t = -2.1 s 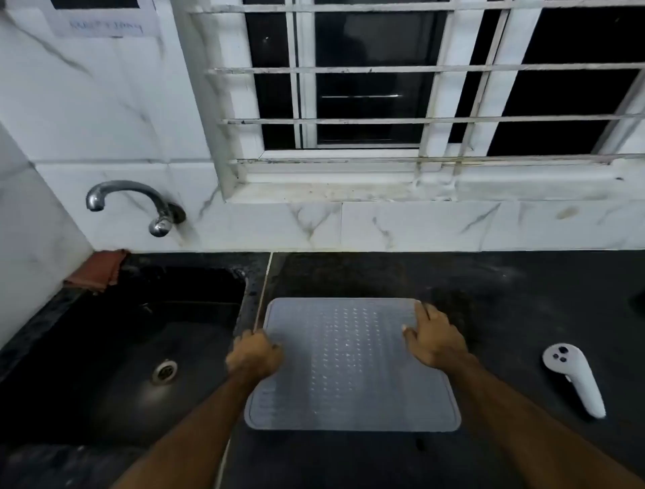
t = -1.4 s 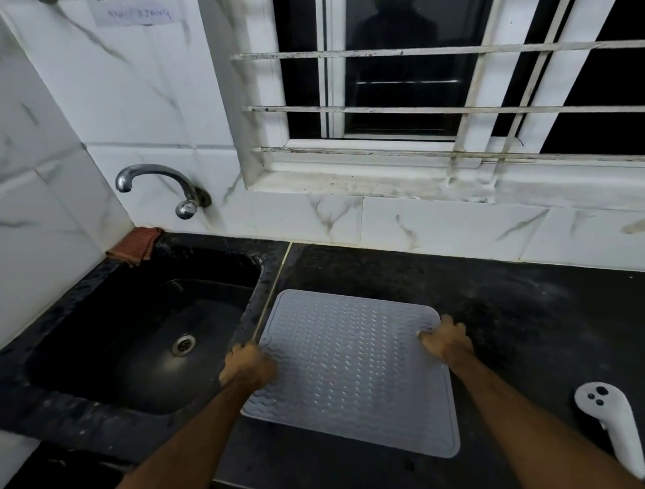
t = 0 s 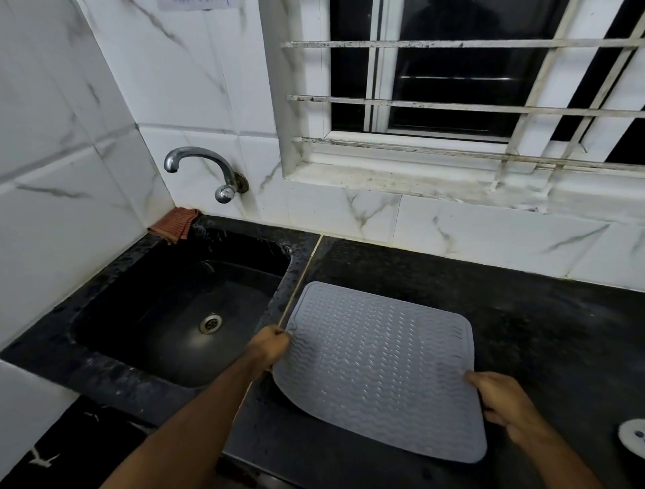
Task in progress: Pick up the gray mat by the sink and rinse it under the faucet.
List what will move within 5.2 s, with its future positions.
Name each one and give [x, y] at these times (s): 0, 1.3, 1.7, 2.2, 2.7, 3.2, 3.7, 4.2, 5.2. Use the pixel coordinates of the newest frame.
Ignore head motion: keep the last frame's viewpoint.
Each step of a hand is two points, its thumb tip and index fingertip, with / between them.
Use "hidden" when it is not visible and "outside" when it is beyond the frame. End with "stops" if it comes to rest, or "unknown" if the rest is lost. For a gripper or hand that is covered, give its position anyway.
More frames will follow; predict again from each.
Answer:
gray ribbed silicone mat: [381, 365] [365, 350] [298, 328] [264, 300] [203, 258] [176, 239] [162, 250] [145, 237] [157, 252]
left hand: [287, 333]/[287, 336] [259, 316]/[272, 307] [194, 315]/[207, 305] [170, 307]/[176, 304] [166, 216]/[173, 227] [136, 206]/[140, 203] [107, 188]/[107, 186] [97, 186]/[95, 183] [114, 211]/[114, 207]
right hand: [463, 379]/[464, 380] [443, 331]/[444, 316] [366, 299]/[366, 284] [293, 238]/[293, 228] [206, 185]/[207, 170] [206, 172]/[209, 160] [191, 158]/[199, 152] [183, 149]/[185, 143] [189, 162]/[187, 153]

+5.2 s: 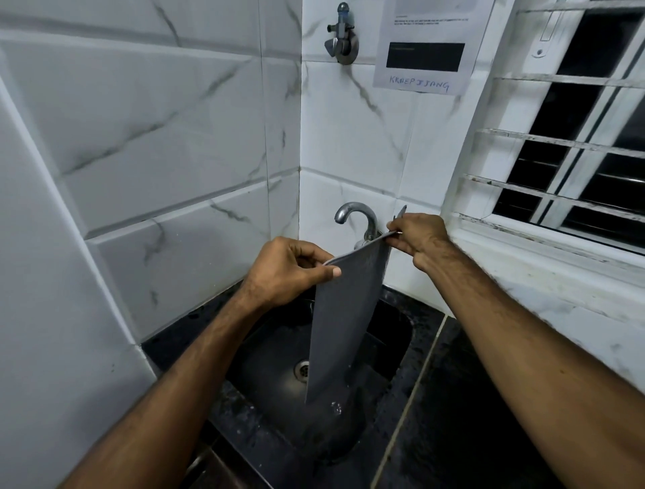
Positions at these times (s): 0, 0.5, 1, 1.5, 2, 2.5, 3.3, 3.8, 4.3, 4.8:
gray ribbed silicone mat: [345, 313] [351, 311] [354, 310] [361, 310] [365, 294] [438, 312] outside outside outside outside
left hand: [339, 270]/[335, 264] [347, 283]/[343, 276] [351, 283]/[347, 277] [355, 286]/[354, 281] [333, 279]/[339, 293] [352, 332]/[361, 349] [429, 412]/[447, 391] [429, 434]/[413, 431] [413, 484]/[413, 475] outside
right hand: [388, 230]/[395, 223] [385, 228]/[392, 217] [388, 227]/[396, 216] [392, 227]/[398, 213] [395, 210]/[403, 198] [485, 210]/[493, 192] outside outside outside outside

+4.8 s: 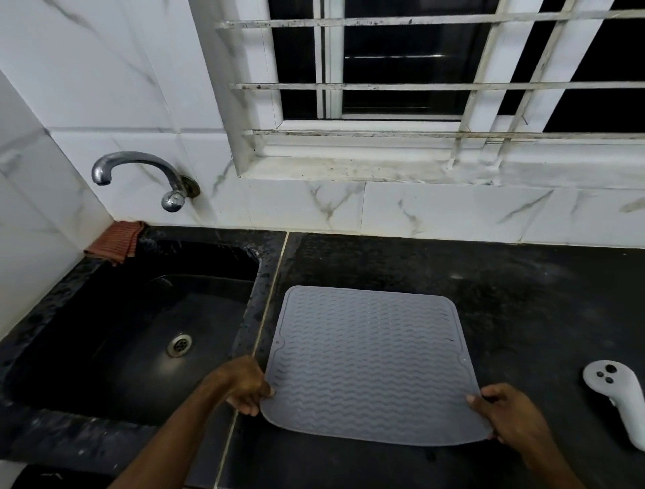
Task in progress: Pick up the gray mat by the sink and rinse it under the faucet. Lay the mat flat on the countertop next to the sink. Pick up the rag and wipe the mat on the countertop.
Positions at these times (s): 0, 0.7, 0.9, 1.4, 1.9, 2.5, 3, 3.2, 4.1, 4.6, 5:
gray ribbed silicone mat: [371, 361] [388, 353] stops
red checkered rag: [116, 241] [116, 241] [116, 241] [116, 241] [116, 241] [116, 241] [104, 249] [114, 254] [338, 333] [332, 338] [307, 329]
left hand: [271, 394]/[262, 398] [295, 373]/[288, 345] [294, 372]/[288, 345] [256, 332]/[241, 306] [106, 282]/[89, 261] [101, 263]/[98, 251] [79, 238]/[87, 251] [103, 247]/[114, 261] [300, 331]/[306, 325] [295, 385]/[292, 315] [297, 383]/[294, 313]
right hand: [466, 399]/[483, 401] [417, 386]/[418, 382] [419, 383]/[418, 379] [286, 351]/[290, 308] [126, 272]/[135, 238] [108, 240]/[113, 245] [99, 239]/[99, 235] [107, 248]/[111, 241] [333, 319]/[341, 306] [320, 343]/[322, 322] [310, 337]/[304, 317]

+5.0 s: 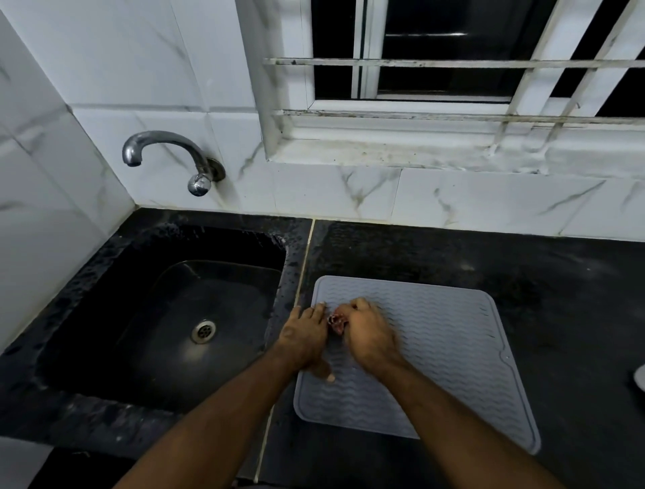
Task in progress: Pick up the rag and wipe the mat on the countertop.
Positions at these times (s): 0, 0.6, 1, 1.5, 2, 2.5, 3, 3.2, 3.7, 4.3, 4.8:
red checkered rag: [343, 322] [351, 313] [354, 304] [350, 291] [337, 290] [348, 291] [347, 287] [366, 285] [371, 291] [366, 293] [373, 298]
right hand: [346, 330]/[339, 309] [352, 315]/[351, 298] [350, 301]/[355, 300] [349, 285]/[354, 283] [338, 287]/[339, 276] [344, 290]/[344, 282] [348, 280]/[346, 276] [361, 279]/[366, 279] [372, 284]/[375, 279] [368, 289]/[372, 285] [381, 293]/[382, 284]

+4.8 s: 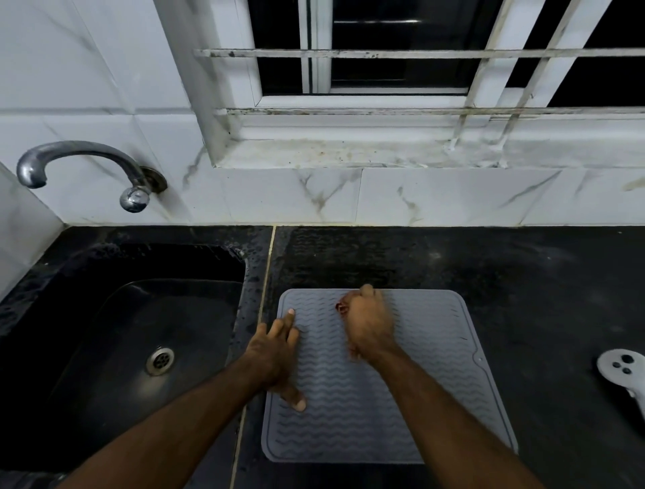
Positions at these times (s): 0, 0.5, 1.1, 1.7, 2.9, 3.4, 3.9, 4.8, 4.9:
red checkered rag: [344, 309] [386, 308] [445, 309] [409, 312] [323, 313] [351, 311] [344, 310] [346, 312] [337, 316]
left hand: [302, 407]/[297, 318] [299, 406]/[297, 319] [304, 407]/[300, 319] [302, 406]/[296, 319] [300, 410]/[295, 321] [303, 409]/[297, 319] [303, 406]/[305, 315] stops
right hand: [351, 307]/[351, 296] [387, 312]/[393, 301] [454, 307]/[460, 303] [409, 323]/[421, 304] [321, 310]/[324, 306] [348, 311]/[355, 302] [339, 308]/[347, 303] [346, 310]/[351, 301] [335, 317]/[336, 306]

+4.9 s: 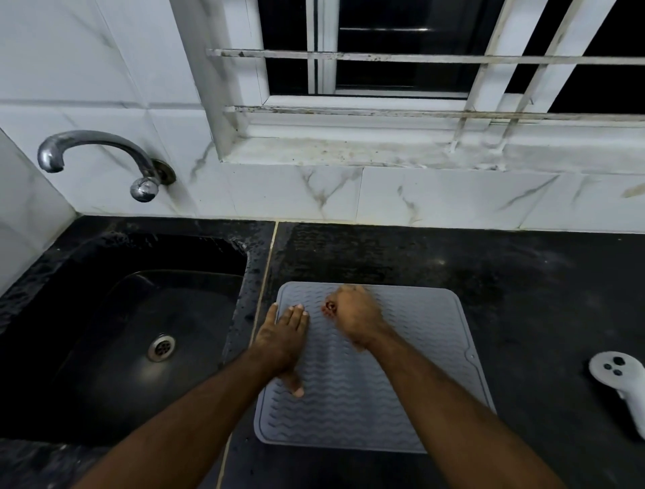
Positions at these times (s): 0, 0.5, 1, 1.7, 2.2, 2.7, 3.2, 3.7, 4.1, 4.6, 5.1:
red checkered rag: [332, 308] [329, 304] [354, 304] [425, 307] [402, 310] [420, 299] [416, 297] [345, 307] [322, 317] [293, 319] [290, 327]
left hand: [298, 391]/[304, 306] [299, 384]/[304, 304] [294, 389]/[303, 306] [297, 373]/[307, 306] [294, 380]/[304, 306] [297, 386]/[307, 307] [297, 391]/[305, 306] [301, 393]/[294, 308] [293, 392]/[286, 309] [294, 390]/[279, 314] [292, 391]/[279, 314]
right hand: [330, 308]/[331, 299] [328, 298]/[332, 300] [358, 299]/[359, 304] [426, 303]/[435, 306] [401, 307]/[406, 315] [429, 297]/[431, 290] [418, 300]/[426, 296] [342, 317]/[343, 304] [321, 316]/[320, 304] [289, 321]/[297, 321] [291, 328]/[285, 321]

